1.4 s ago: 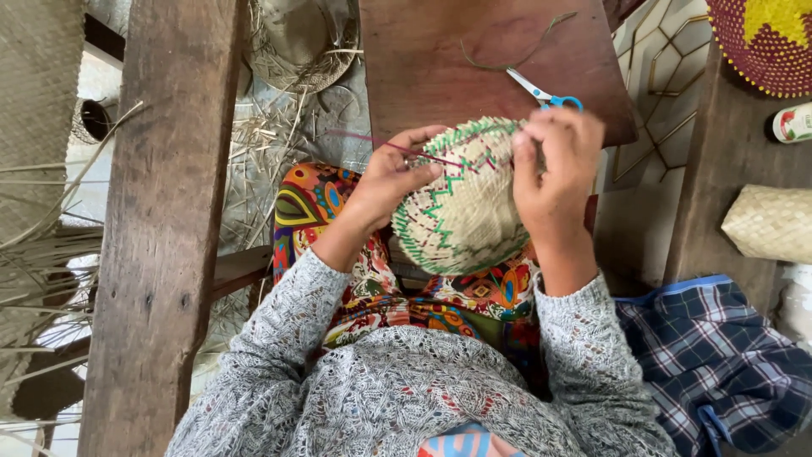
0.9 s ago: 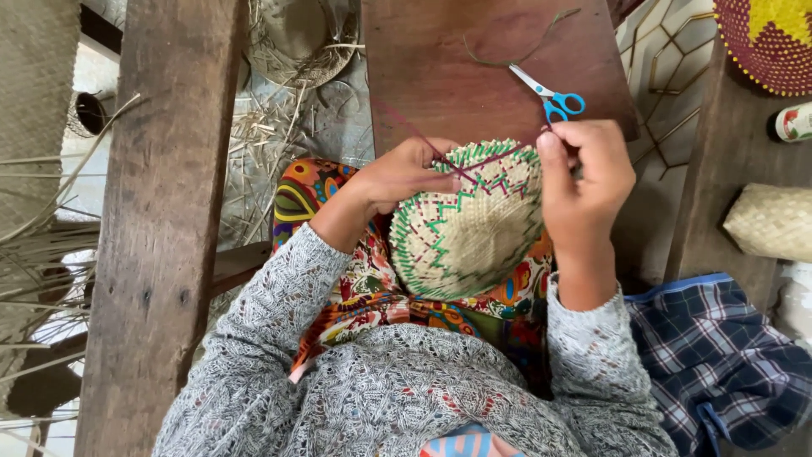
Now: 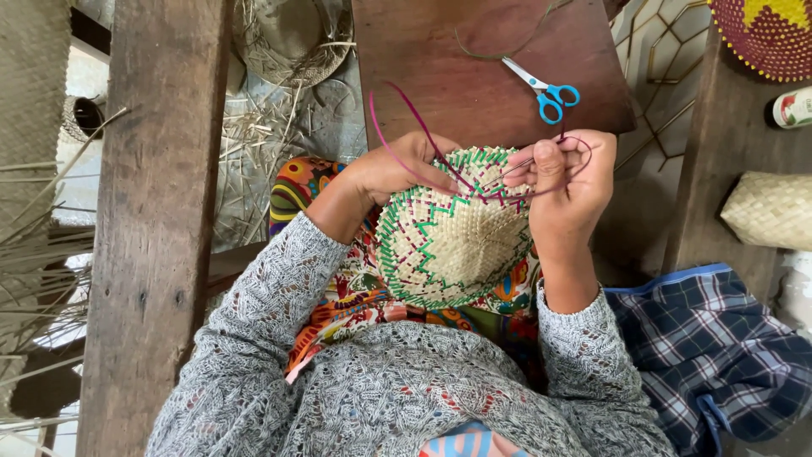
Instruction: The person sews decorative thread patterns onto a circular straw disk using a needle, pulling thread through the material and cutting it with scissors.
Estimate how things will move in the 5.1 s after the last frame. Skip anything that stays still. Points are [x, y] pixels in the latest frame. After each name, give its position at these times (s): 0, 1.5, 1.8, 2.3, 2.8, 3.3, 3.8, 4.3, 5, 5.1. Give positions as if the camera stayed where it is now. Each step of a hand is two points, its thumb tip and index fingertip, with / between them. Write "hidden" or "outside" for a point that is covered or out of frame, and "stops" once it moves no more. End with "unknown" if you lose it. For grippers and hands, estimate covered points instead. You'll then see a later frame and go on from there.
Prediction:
round woven straw disk: [457, 228] [467, 238] [466, 237] [466, 239] [466, 239] [467, 232] [475, 234] [487, 204] [486, 220] [480, 221]
thin metal needle: [562, 131] [504, 178] [500, 181] [498, 184] [497, 183] [497, 179] [493, 183] [488, 182] [481, 180] [480, 181]
magenta straw thread: [488, 197] [493, 142] [482, 133] [432, 178] [445, 188] [498, 245] [517, 185] [543, 119] [463, 192] [500, 93]
left hand: [461, 199]/[478, 167] [469, 212]/[490, 180] [471, 212]/[485, 185] [472, 215]/[481, 188] [468, 212]/[481, 187] [463, 216]/[493, 171] [457, 216]/[477, 187] [465, 192]/[468, 161] [468, 213]/[473, 178] [468, 214]/[473, 180]
right hand: [550, 142]/[559, 147] [521, 138]/[535, 142] [515, 142]/[527, 145] [508, 149]/[522, 151] [505, 152]/[517, 155] [506, 146]/[517, 149] [498, 154]/[502, 153] [497, 159]/[511, 170] [478, 139]/[484, 143] [486, 142]/[489, 141]

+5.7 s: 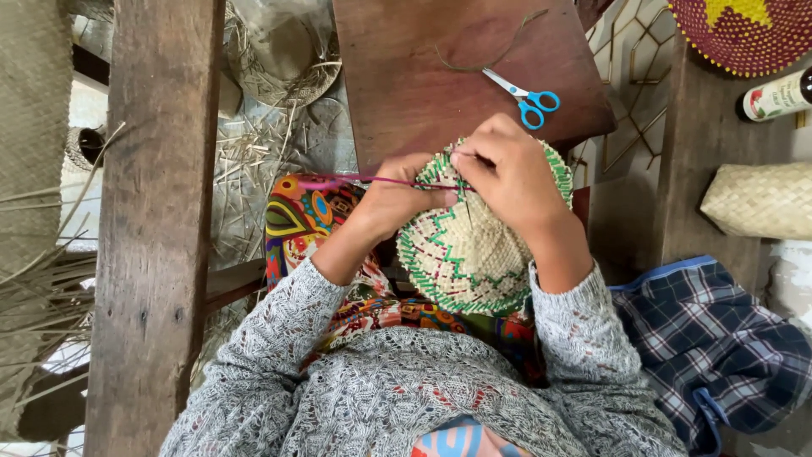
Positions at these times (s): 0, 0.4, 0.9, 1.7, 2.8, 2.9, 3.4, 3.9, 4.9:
round woven straw disk: [480, 228] [473, 191] [454, 173] [446, 178] [460, 210] [458, 208] [457, 204] [450, 201] [448, 206]
thin metal needle: [466, 203] [455, 190] [464, 238] [446, 203] [464, 212] [466, 213] [456, 223] hidden hidden
magenta straw thread: [393, 182] [451, 115] [429, 170] [398, 146] [457, 234] [456, 235] [446, 222] [439, 229] [431, 226]
left hand: [456, 199]/[453, 173] [459, 190]/[451, 165] [425, 172]/[411, 153] [427, 185]/[411, 160] [440, 206]/[437, 181] [438, 204]/[437, 179] [432, 196]/[427, 178] [421, 189]/[414, 176] [404, 190]/[400, 188]
right hand: [458, 157]/[459, 154] [460, 205]/[475, 213] [475, 263]/[486, 266] [461, 218]/[463, 220] [485, 234]/[488, 224] [466, 233]/[468, 230] [451, 233]/[459, 234] [449, 255]/[456, 258] [444, 256]/[453, 254]

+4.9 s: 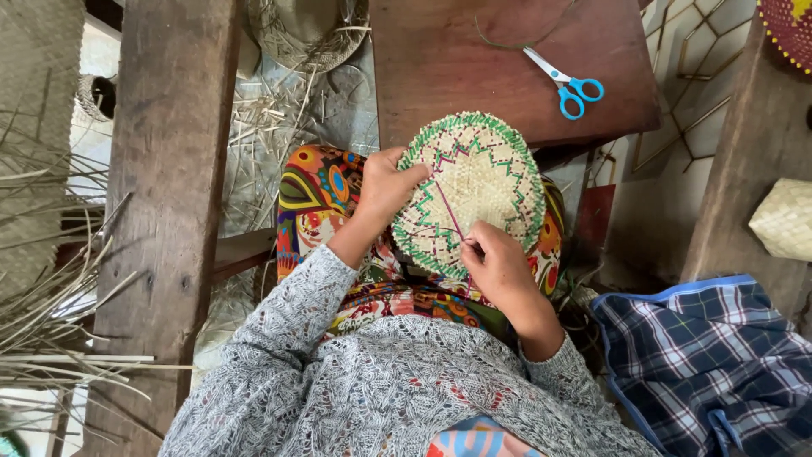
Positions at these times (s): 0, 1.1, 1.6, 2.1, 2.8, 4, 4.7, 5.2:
round woven straw disk: [468, 193] [471, 184] [475, 170] [469, 161] [464, 141] [443, 174] stops
magenta straw thread: [449, 213] [453, 207] [461, 195] [459, 196] [465, 182] [453, 183] [459, 181] [469, 158]
short dark green thread scrap: [528, 44] [528, 44] [528, 44] [528, 44] [528, 44] [580, 1] outside outside
left hand: [424, 172]/[420, 170] [427, 160]/[418, 164] [407, 125]/[421, 136] [420, 141]/[422, 136] [407, 138]/[412, 132] [515, 70]/[518, 49] [431, 0]/outside [436, 66]/[451, 44]
right hand: [460, 246]/[469, 245] [463, 249]/[470, 245] [469, 237]/[477, 234] [533, 211]/[535, 210] [538, 202]/[541, 197] [513, 195]/[515, 189] [513, 189]/[517, 184] [530, 172]/[537, 178]

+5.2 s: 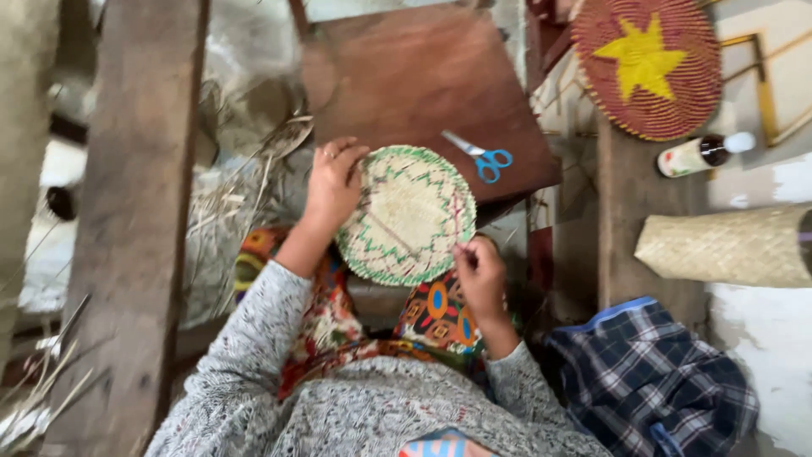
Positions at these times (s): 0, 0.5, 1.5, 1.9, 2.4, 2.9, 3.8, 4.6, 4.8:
magenta straw thread: [400, 241] [405, 227] [373, 274] [371, 291] [373, 266] [369, 269] [373, 285] [376, 278] [376, 278]
left hand: [357, 168]/[367, 151] [339, 273]/[321, 247] [302, 290]/[298, 270] [351, 275]/[346, 244] [314, 248]/[311, 225] [286, 257]/[285, 239] [323, 275]/[332, 262] [339, 297]/[354, 283] [345, 301]/[367, 291]
right hand: [456, 247]/[463, 251] [464, 245]/[471, 242] [426, 305]/[429, 300] [440, 285]/[441, 279] [450, 216]/[454, 212] [468, 234]/[474, 233] [465, 302]/[468, 298] [417, 337]/[416, 334] [419, 345]/[421, 337]

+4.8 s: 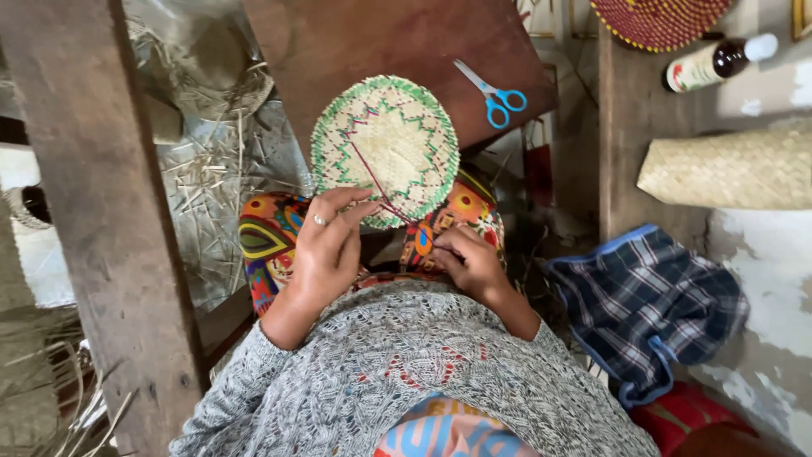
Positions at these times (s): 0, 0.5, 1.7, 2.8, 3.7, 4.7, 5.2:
magenta straw thread: [381, 190] [381, 159] [393, 170] [359, 168] stops
bundle of pale straw strips: hidden hidden [611, 318] [579, 288] hidden hidden hidden
tangle of colored straw strands: hidden hidden [585, 217] [543, 175] [385, 107] [425, 20] outside
left hand: [353, 218]/[375, 204] [420, 259]/[427, 260] [366, 202]/[374, 199] [524, 287]/[518, 267] [343, 89]/[356, 105] [286, 222]/[298, 208] [300, 229]/[298, 234]
right hand: [434, 251]/[436, 244] [503, 265]/[507, 256] [613, 290]/[613, 256] [603, 209]/[585, 205] [552, 331]/[568, 300] [491, 49]/[485, 32] outside

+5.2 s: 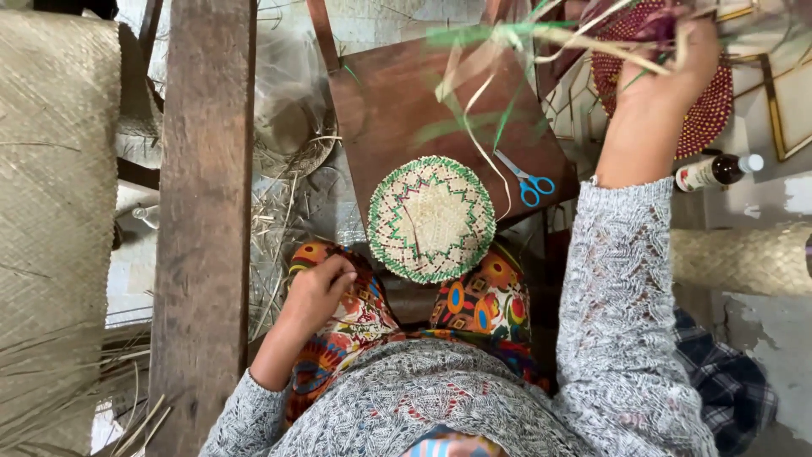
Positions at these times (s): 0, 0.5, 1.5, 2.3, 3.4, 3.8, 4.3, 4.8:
magenta straw thread: [414, 231] [414, 231] [393, 235] [418, 238] [424, 243] [427, 241] [424, 246] [420, 241]
tangle of colored straw strands: [558, 44] [524, 63] [421, 118] stops
left hand: [352, 276]/[350, 280] [356, 271]/[353, 275] [384, 239]/[386, 236] [351, 240]/[352, 221] [389, 239]/[395, 230] [392, 236]/[399, 227] [394, 242]/[395, 235] [389, 246]/[394, 242]

